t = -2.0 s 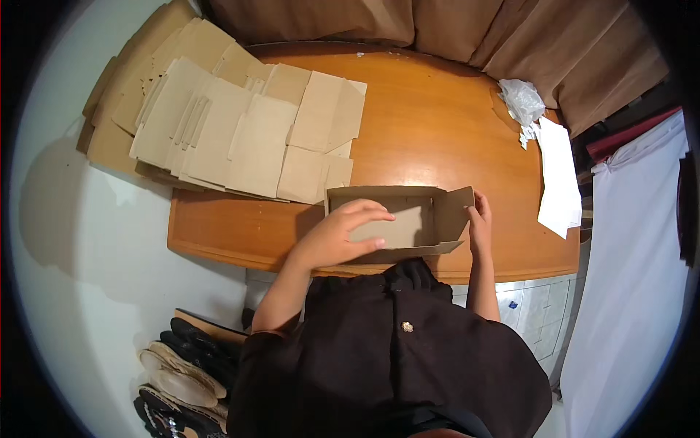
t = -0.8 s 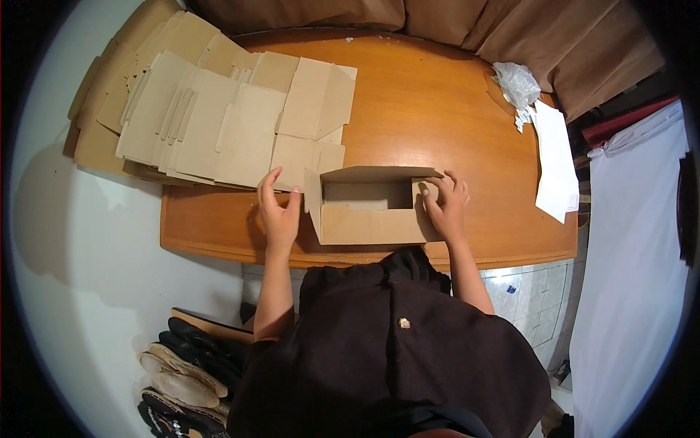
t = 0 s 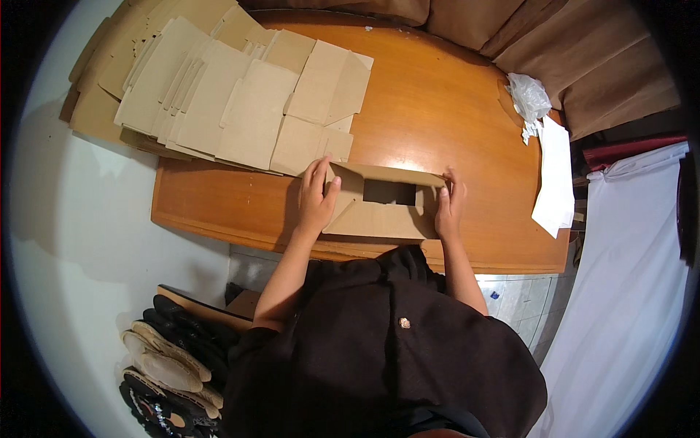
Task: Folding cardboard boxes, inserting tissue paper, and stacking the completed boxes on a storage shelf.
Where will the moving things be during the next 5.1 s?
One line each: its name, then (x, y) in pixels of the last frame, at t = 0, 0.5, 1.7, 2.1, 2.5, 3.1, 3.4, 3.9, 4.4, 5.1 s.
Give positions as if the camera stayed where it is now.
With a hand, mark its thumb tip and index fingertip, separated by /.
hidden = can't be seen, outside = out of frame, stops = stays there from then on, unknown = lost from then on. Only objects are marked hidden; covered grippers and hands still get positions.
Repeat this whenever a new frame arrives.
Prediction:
brown cardboard shoe box: (383, 201) (382, 201) (421, 171) (431, 177) (470, 186) (504, 180) (517, 182) (529, 184) stops
white tissue paper sheet: (553, 176) (553, 176) (553, 176) (553, 176) (553, 176) (553, 176) (553, 179) (552, 187) (529, 188) (508, 183)
left hand: (343, 183)/(328, 159) (346, 186)/(323, 153) (358, 199)/(358, 184) (378, 213)/(373, 190) (422, 218)/(418, 188) (463, 202)/(455, 182) (481, 198)/(477, 182) (512, 201)/(513, 189) (500, 196)/(492, 191) (503, 206)/(505, 192)
right hand: (438, 189)/(443, 174) (421, 194)/(438, 170) (483, 209)/(479, 205) (476, 226)/(480, 214) (492, 234)/(504, 222) (529, 218)/(535, 209) (523, 220)/(524, 218) (540, 212)/(540, 209) (514, 236)/(514, 228) (513, 230)/(511, 218)

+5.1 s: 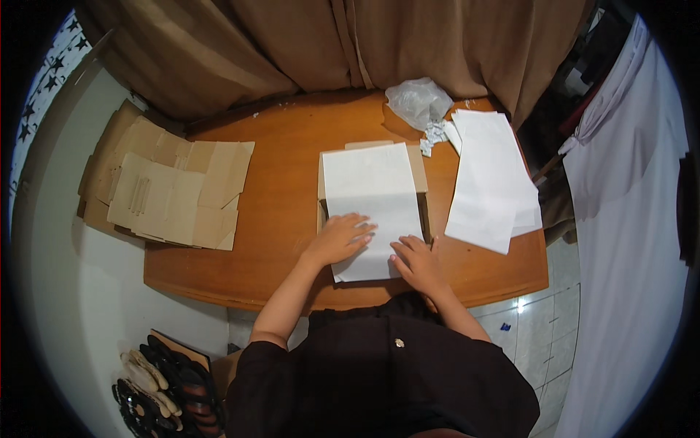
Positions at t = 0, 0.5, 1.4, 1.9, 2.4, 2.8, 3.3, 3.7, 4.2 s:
brown cardboard shoe box: (372, 203) (372, 203) (372, 203) (372, 203) (372, 203) (372, 203) (370, 205) (373, 228) (374, 230)
white tissue paper sheet: (372, 210) (369, 225) (373, 221) (379, 229) (373, 231) (367, 230) (367, 230) (367, 230) hidden
small silica gel packet: hidden hidden (434, 150) (418, 184) (386, 209) (364, 237) (364, 237) (364, 237) hidden
left hand: (367, 238)/(372, 221) (378, 243)/(370, 244) (353, 223)/(349, 214) (353, 213)/(356, 207) (354, 238)/(350, 237) (333, 241)/(328, 233) (344, 258)/(340, 256) (333, 250)/(293, 236) (360, 262)/(326, 224)
right hand: (395, 260)/(396, 247) (428, 170)/(428, 162) (441, 151)/(442, 149) (427, 187)/(427, 183) (403, 210)/(401, 203) (408, 199)/(411, 180) (424, 182)/(440, 169) (426, 208)/(442, 185) (401, 262)/(429, 213)

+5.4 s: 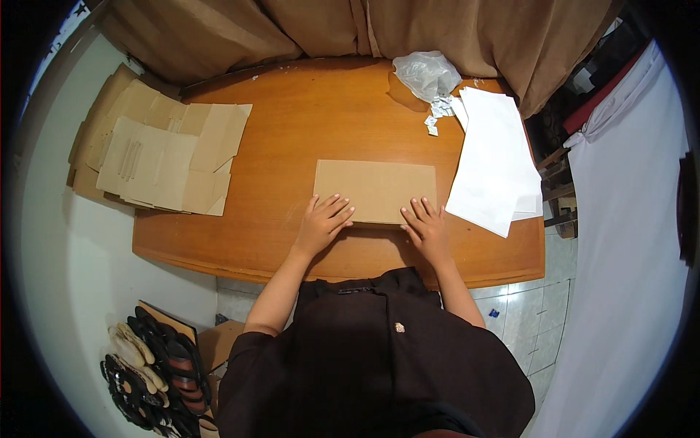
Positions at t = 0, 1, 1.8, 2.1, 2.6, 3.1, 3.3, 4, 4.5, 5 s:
brown cardboard shoe box: (375, 194) (367, 195) (246, 219) (169, 323) outside hidden hidden hidden hidden hidden
left hand: (351, 225)/(352, 210) (359, 230)/(348, 220) (250, 267)/(229, 251) (219, 376)/(172, 363) outside unknown
right hand: (405, 227)/(404, 211) (426, 210)/(425, 204) (326, 247)/(324, 211) (249, 329)/(235, 282) outside unknown

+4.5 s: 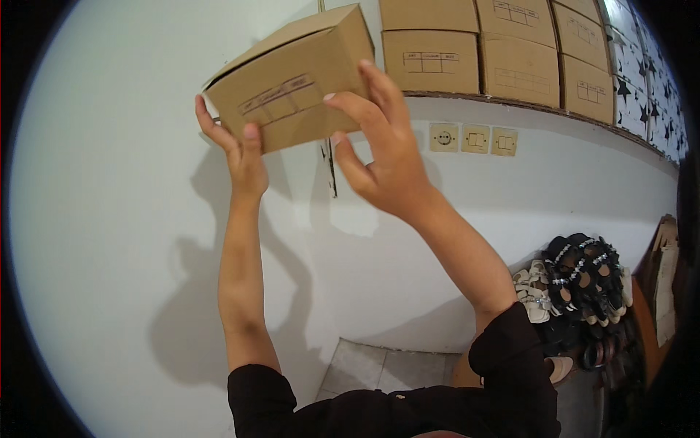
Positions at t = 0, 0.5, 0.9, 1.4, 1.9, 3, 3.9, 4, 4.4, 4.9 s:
brown cardboard shoe box: (290, 82) (336, 64) (342, 62) (346, 65) (346, 65) hidden hidden hidden hidden hidden
left hand: (250, 118)/(202, 99) (321, 87)/(304, 66) (336, 85)/(317, 68) (387, 232)/(393, 207) (485, 325)/(489, 307) unknown
right hand: (340, 142)/(334, 96) (357, 97)/(376, 83) (350, 88)/(383, 93) (466, 245)/(476, 233) (580, 349)/(585, 350) unknown

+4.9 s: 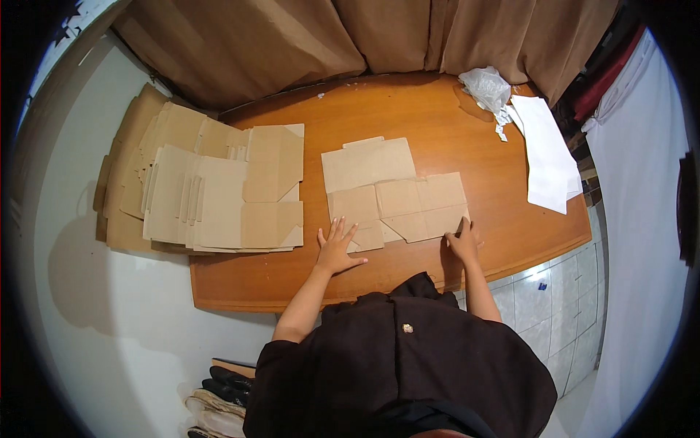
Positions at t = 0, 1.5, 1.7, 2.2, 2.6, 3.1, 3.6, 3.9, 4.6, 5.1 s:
brown cardboard shoe box: (392, 199) (372, 218) (379, 215) (387, 237) (392, 226) (389, 215) stops
left hand: (366, 258)/(356, 228) (301, 219)/(313, 213) (317, 211)/(324, 202) (330, 199)/(340, 198) (331, 191)/(338, 195) (306, 214)/(305, 206) (383, 226)/(372, 192) (379, 222)/(371, 189) (352, 237)/(348, 221) (359, 233)/(355, 222)
right hand: (449, 236)/(467, 218) (438, 184)/(424, 179) (435, 181)/(422, 178) (440, 184)/(430, 190) (444, 190)/(439, 191) (462, 199)/(467, 183) (466, 211)/(466, 187) (445, 214)/(444, 202) (430, 222)/(432, 205) (434, 210)/(443, 192)

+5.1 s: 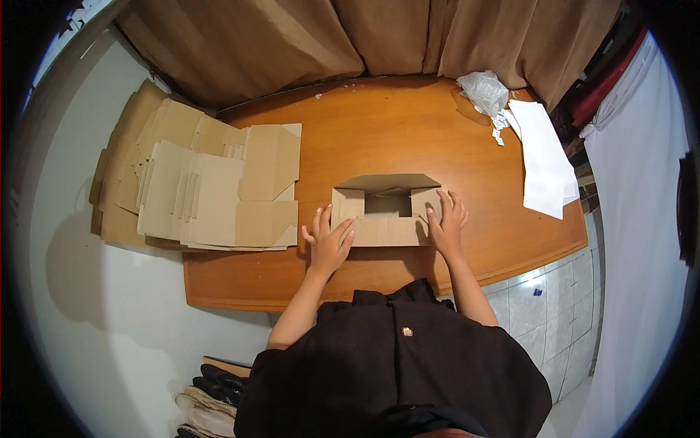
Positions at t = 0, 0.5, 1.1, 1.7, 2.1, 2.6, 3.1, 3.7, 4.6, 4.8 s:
brown cardboard shoe box: (387, 214) (389, 215) (388, 217) (394, 175) (396, 188) (407, 206) (403, 204) (425, 193) (451, 189) (451, 189)
left hand: (353, 233)/(350, 223) (348, 196)/(342, 183) (349, 198)/(332, 191) (306, 162)/(321, 165) (340, 219)/(335, 199) (356, 222)/(358, 204) (383, 242)/(393, 232) (426, 241)/(419, 219) (464, 207)/(462, 197) (472, 206)/(469, 196)
right hand: (430, 212)/(439, 194) (435, 192)/(441, 179) (429, 200)/(447, 187) (486, 169)/(466, 178) (458, 210)/(460, 205) (460, 228)/(465, 218) (418, 241)/(420, 235) (460, 203)/(457, 197) (526, 196)/(525, 197) (529, 194)/(530, 195)

